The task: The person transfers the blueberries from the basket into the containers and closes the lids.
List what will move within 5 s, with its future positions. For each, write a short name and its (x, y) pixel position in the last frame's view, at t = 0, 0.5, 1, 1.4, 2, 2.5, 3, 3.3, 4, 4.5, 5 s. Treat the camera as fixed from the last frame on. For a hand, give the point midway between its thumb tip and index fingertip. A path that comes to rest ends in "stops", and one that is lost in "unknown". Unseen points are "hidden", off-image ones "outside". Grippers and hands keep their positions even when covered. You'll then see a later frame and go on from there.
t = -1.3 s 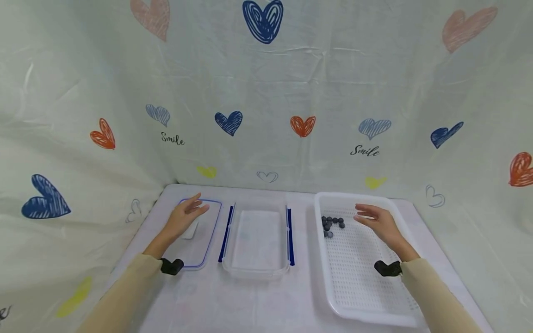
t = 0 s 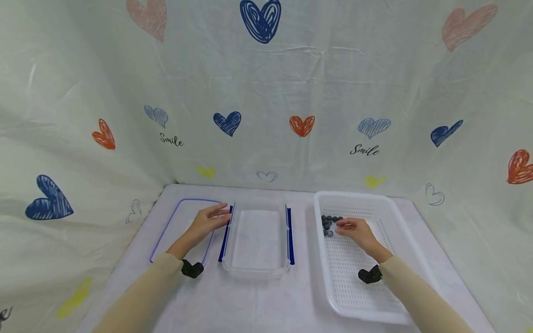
pale blueberry: (331, 233) (331, 233) (330, 234) (330, 234) (331, 232) (335, 225) (339, 216) (341, 211) (340, 202) (328, 196) (312, 192)
right hand: (336, 230) (333, 233) (331, 234) (330, 236) (330, 234) (336, 226) (339, 217) (342, 211) (341, 202) (329, 197) (312, 192)

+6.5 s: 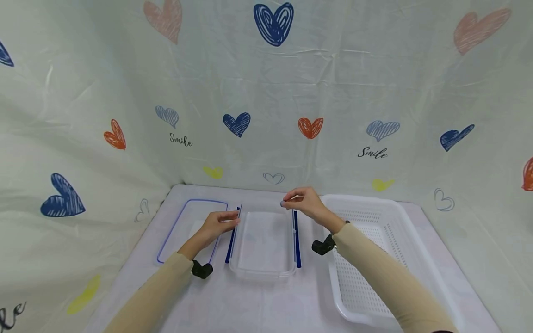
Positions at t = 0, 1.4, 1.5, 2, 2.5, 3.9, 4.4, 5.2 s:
right hand: (281, 204) (287, 199) (289, 198) (305, 194) (321, 197) (335, 224) (334, 230) (332, 236)

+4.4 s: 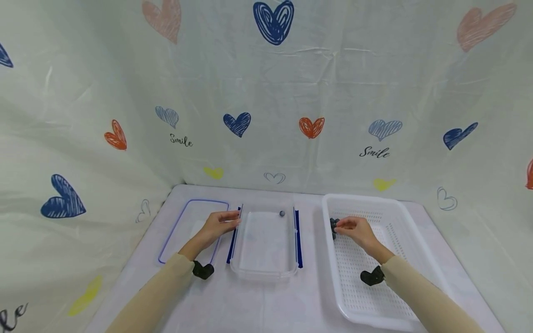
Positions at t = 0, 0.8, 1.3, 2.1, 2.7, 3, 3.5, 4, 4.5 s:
dark blueberry: (334, 237) (334, 237) (334, 236) (334, 236) (334, 235) (337, 234) (342, 228) (347, 223) (351, 216)
right hand: (335, 230) (333, 236) (333, 240) (332, 241) (334, 240) (337, 237) (342, 232) (348, 226) (352, 219)

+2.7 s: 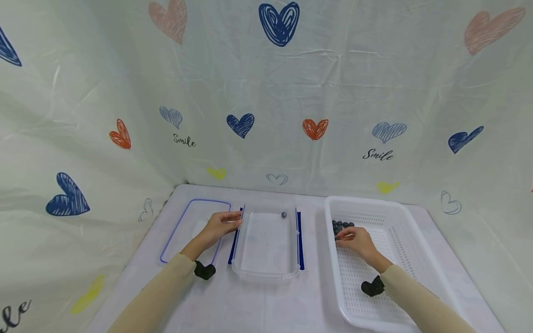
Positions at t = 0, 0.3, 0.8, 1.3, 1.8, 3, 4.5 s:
dark blueberry: (336, 238) (340, 236) (344, 231) (350, 225) (354, 219) (337, 201) (298, 201)
right hand: (336, 243) (339, 240) (345, 234) (351, 228) (355, 221) (339, 202) (298, 202)

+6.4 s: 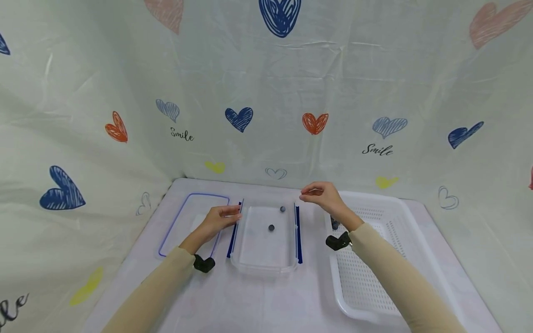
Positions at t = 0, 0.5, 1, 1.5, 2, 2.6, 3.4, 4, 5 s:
right hand: (299, 196) (316, 197) (327, 199) (336, 203) (344, 207) (351, 212) (353, 221) (351, 227) (350, 227)

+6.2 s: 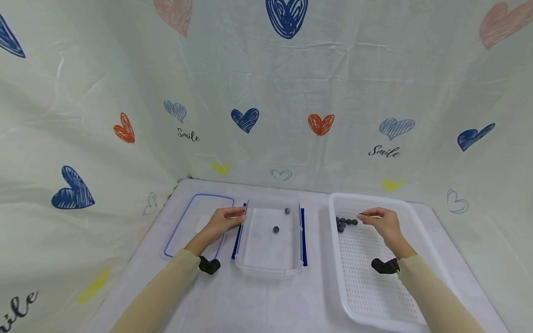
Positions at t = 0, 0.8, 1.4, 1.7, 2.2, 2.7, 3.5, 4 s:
dark blueberry: (359, 216) (352, 205) (338, 198) (331, 197) (317, 198) (303, 203) (293, 208) (278, 236)
right hand: (362, 216) (352, 205) (338, 200) (331, 198) (316, 199) (302, 204) (292, 210) (292, 209)

